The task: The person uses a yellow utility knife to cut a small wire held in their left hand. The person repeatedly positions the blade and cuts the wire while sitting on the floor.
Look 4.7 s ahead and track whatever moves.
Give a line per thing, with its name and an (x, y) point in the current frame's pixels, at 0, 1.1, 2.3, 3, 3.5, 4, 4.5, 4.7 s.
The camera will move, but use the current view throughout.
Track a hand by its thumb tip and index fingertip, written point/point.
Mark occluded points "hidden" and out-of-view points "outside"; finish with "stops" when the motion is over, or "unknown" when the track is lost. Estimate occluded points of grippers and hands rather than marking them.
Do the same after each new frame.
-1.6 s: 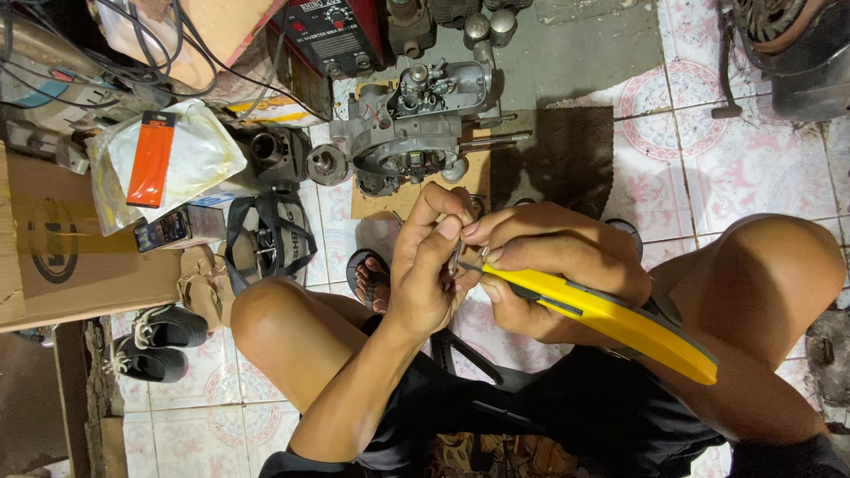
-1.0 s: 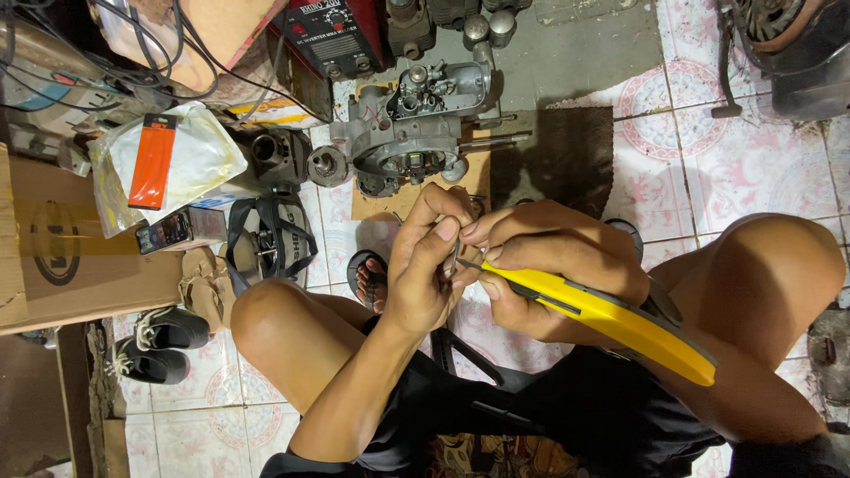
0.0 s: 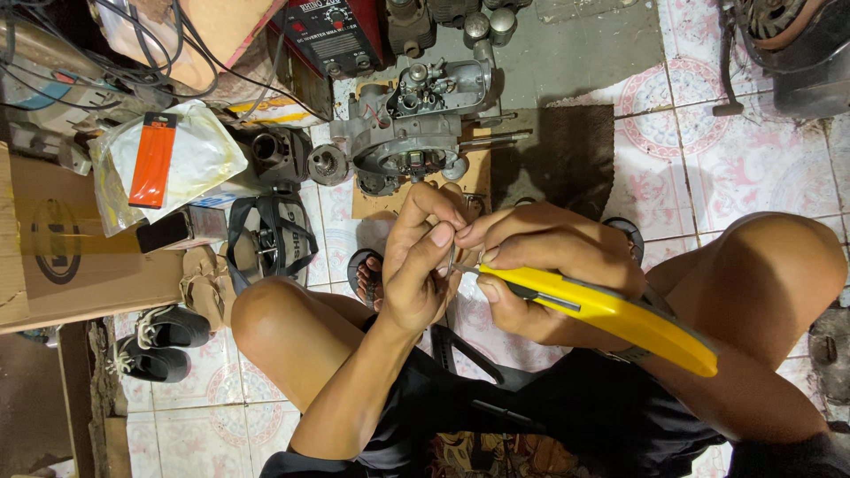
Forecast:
yellow utility knife: (600, 309) (596, 317) (593, 317) (602, 316) (597, 313) (591, 320) (586, 324) (584, 327)
right hand: (483, 283)/(491, 258) (475, 283)/(487, 261) (473, 284)/(485, 261) (484, 277)/(493, 265) (477, 284)/(488, 264) (473, 288)/(480, 266) (472, 295)/(476, 269) (473, 298)/(477, 274)

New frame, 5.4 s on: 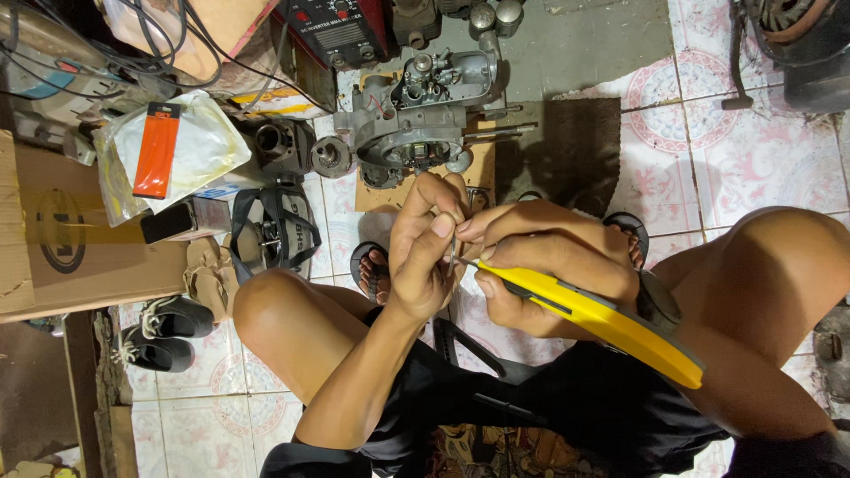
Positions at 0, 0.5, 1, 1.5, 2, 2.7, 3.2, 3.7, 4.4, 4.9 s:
yellow utility knife: (591, 312) (592, 308) (607, 296) (602, 297) (603, 303) (601, 296) (600, 298) (603, 297) stops

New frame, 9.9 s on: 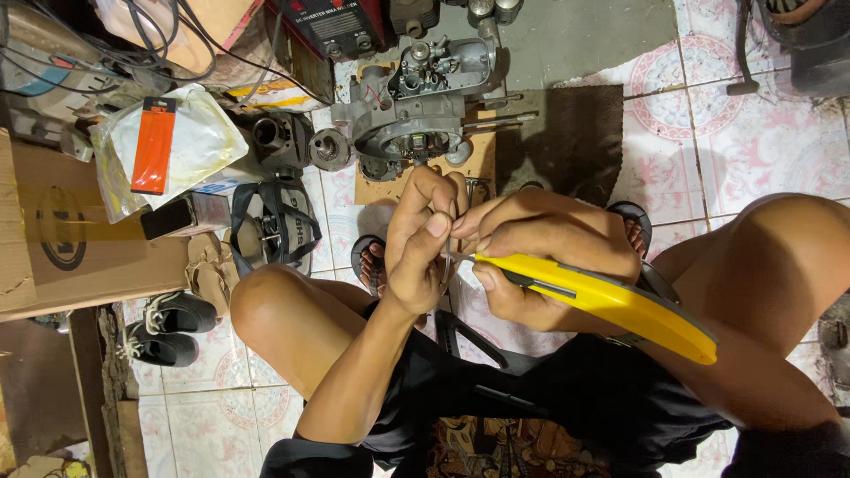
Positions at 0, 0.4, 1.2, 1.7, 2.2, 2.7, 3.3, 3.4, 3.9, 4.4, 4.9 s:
left hand: (443, 222)/(443, 216) (442, 219)/(442, 216) (444, 221)/(443, 217) (444, 221)/(443, 217) (445, 219)/(444, 216) (443, 219)/(443, 216) (445, 219)/(444, 216) (444, 221)/(443, 217) (439, 229)/(445, 222) (437, 241)/(444, 233) (442, 242)/(448, 234)

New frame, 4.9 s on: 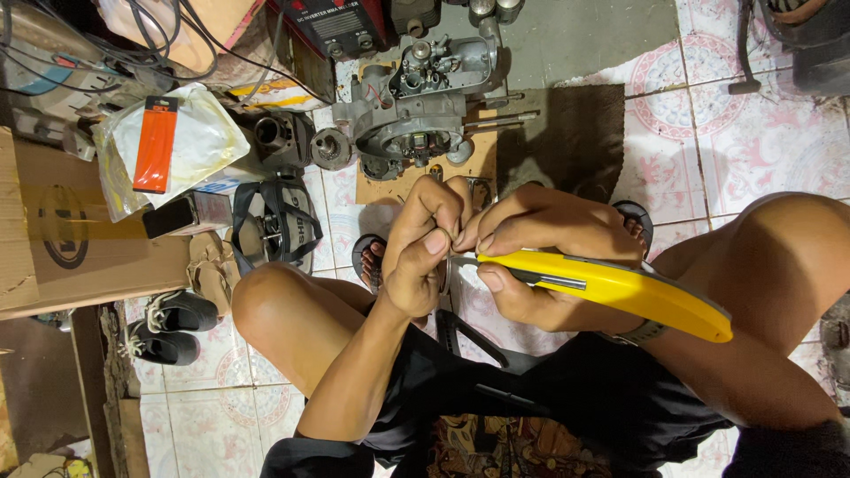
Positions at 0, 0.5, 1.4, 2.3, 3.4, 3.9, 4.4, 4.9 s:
yellow utility knife: (604, 283) (605, 280) (605, 284) (609, 281) (609, 283) (610, 282) (590, 252) (577, 256)
thin curved metal wire: (448, 262) (449, 260) (449, 262) (451, 260) (451, 262) (453, 261) (443, 256) (457, 238)
left hand: (443, 239)/(449, 232) (445, 238)/(451, 230) (445, 236)/(451, 232) (449, 233)/(454, 232) (451, 235)/(456, 234) (453, 234)/(457, 233) (429, 230)/(439, 224) (438, 213)/(458, 204)
right hand: (479, 271)/(483, 252) (480, 268)/(483, 252) (480, 276)/(479, 260) (482, 268)/(484, 255) (484, 277)/(480, 260) (483, 271)/(482, 253) (472, 282)/(476, 273) (462, 275)/(467, 268)

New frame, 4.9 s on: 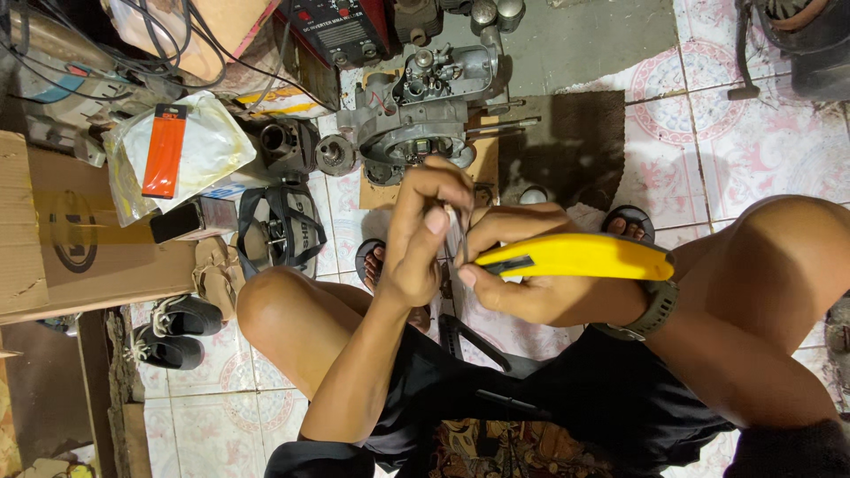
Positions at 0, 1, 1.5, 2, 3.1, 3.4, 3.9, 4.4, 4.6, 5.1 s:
yellow utility knife: (575, 256) (595, 262) (595, 260) (594, 261) (591, 258) (593, 258) (597, 266) (605, 259) (599, 259) (598, 266)
left hand: (440, 214)/(459, 206) (453, 194)/(454, 219) (456, 194)/(454, 219) (456, 198)/(453, 224) (457, 195)/(453, 223) (457, 194)/(451, 221) (457, 195)/(453, 218) (450, 190)/(454, 217) (448, 193)/(456, 219) (448, 196)/(450, 225)
right hand: (463, 275)/(468, 268) (478, 245)/(478, 230) (478, 247)/(474, 235) (477, 249)/(474, 233) (474, 241)/(475, 230) (476, 242)/(476, 230) (483, 247)/(479, 231) (482, 246)/(485, 228) (480, 246)/(479, 227) (476, 254)/(476, 236)

